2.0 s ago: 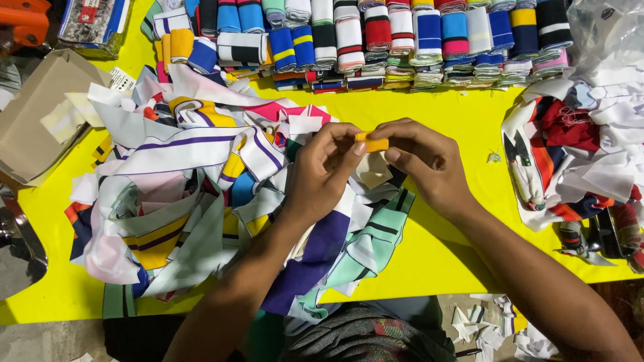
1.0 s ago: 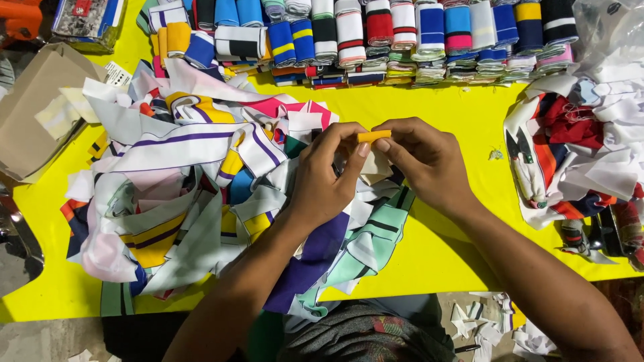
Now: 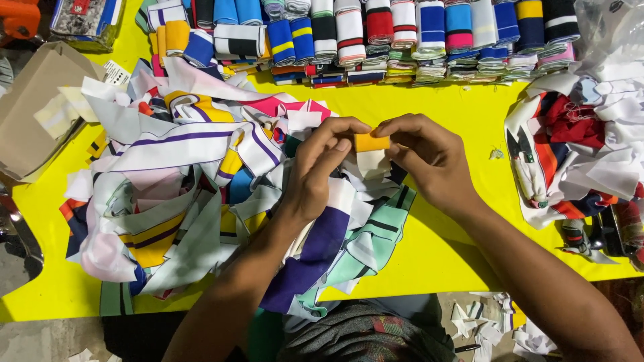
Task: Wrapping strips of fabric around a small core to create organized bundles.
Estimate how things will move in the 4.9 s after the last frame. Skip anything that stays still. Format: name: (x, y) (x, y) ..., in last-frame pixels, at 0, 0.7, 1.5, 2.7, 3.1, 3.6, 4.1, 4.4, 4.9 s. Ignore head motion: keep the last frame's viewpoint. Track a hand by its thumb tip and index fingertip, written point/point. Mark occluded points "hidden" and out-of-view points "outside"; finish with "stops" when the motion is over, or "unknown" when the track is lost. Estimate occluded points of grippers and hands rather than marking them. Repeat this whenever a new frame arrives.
left hand: (346, 142)/(363, 128) (366, 144)/(367, 127) (364, 153)/(371, 139) (370, 155)/(370, 130) (370, 152)/(366, 124) (368, 146)/(365, 129) (363, 147)/(362, 120) (357, 142)/(366, 127) (373, 152)/(368, 130)

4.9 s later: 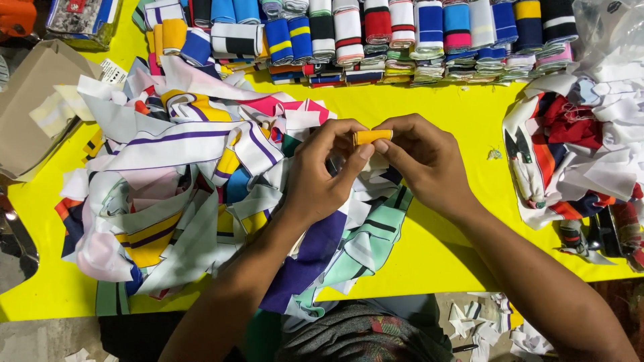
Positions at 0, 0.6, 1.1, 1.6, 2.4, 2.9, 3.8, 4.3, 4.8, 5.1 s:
left hand: (370, 153)/(365, 131) (382, 163)/(369, 109) (364, 148)/(360, 127) (365, 150)/(363, 129) (364, 151)/(364, 130) (376, 161)/(369, 122) (361, 146)/(362, 128) (364, 148)/(362, 130) (362, 149)/(361, 125) (364, 148)/(359, 123)

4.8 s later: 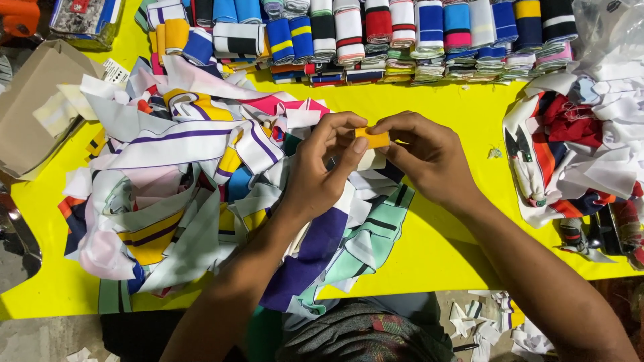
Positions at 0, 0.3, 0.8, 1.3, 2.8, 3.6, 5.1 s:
left hand: (363, 146)/(363, 123) (365, 146)/(361, 121) (373, 150)/(368, 110) (366, 146)/(365, 126) (367, 144)/(366, 127) (369, 148)/(363, 135) (498, 78)/(540, 49)
right hand: (384, 150)/(374, 125) (385, 144)/(376, 119) (380, 147)/(367, 128) (384, 146)/(373, 125) (382, 143)/(374, 116) (387, 145)/(385, 112) unknown

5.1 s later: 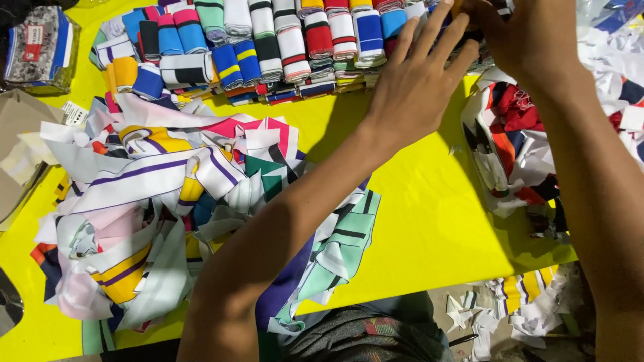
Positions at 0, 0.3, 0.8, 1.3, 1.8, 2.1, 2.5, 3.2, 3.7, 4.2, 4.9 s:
white fabric strip with purple stripe: (143, 177) (143, 177) (143, 177) (159, 190) (281, 193) (322, 176) (310, 174) (371, 165) (372, 180) (316, 155) (324, 162)
pile of loose fabric strips: (196, 221) (196, 221) (196, 221) (197, 228) (178, 228) (186, 222) (196, 221) (187, 221) (183, 226) stops
pale pink fabric strip: (119, 223) (119, 223) (119, 223) (67, 224) (152, 203) (210, 199) (192, 187) (160, 178) stops
left hand: (441, 76)/(473, 45) (419, 106)/(437, 82) (233, 193)/(247, 172) (154, 235)/(108, 212) (285, 245)/(286, 230) (264, 241)/(236, 206) (125, 213)/(103, 192) (260, 217)/(280, 192) (325, 193)/(330, 172) (280, 128)/(304, 131) (311, 140)/(326, 153)

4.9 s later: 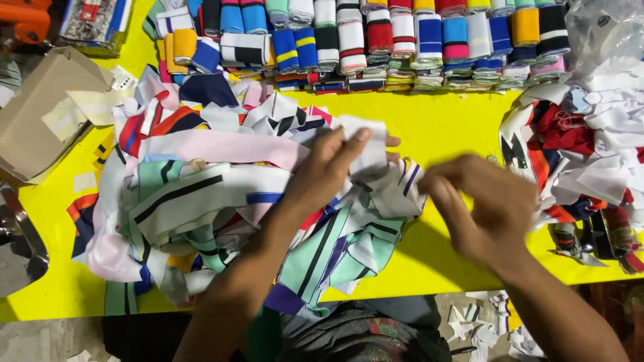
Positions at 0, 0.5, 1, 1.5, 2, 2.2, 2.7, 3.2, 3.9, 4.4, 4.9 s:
white fabric strip with purple stripe: (370, 156) (396, 163) (385, 142) (386, 144) (385, 146) (385, 150) (390, 148) (388, 145) (383, 153) (384, 144) (382, 142)
left hand: (376, 131)/(378, 147) (395, 155)/(395, 153) (373, 129)/(384, 118) (379, 138)/(383, 130) (372, 136)/(383, 127) (370, 137)/(381, 132) (382, 141)/(387, 134) (380, 143)/(379, 133) (363, 146)/(378, 142) (380, 149)/(376, 136) (379, 148)/(377, 138)

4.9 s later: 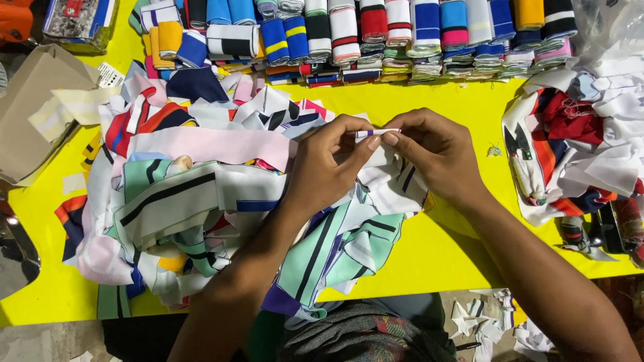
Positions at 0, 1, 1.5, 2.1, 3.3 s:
right hand: (389, 140)/(383, 126) (390, 141)/(385, 124) (398, 146)/(393, 139) (392, 139)/(387, 127) (391, 139)/(386, 127)

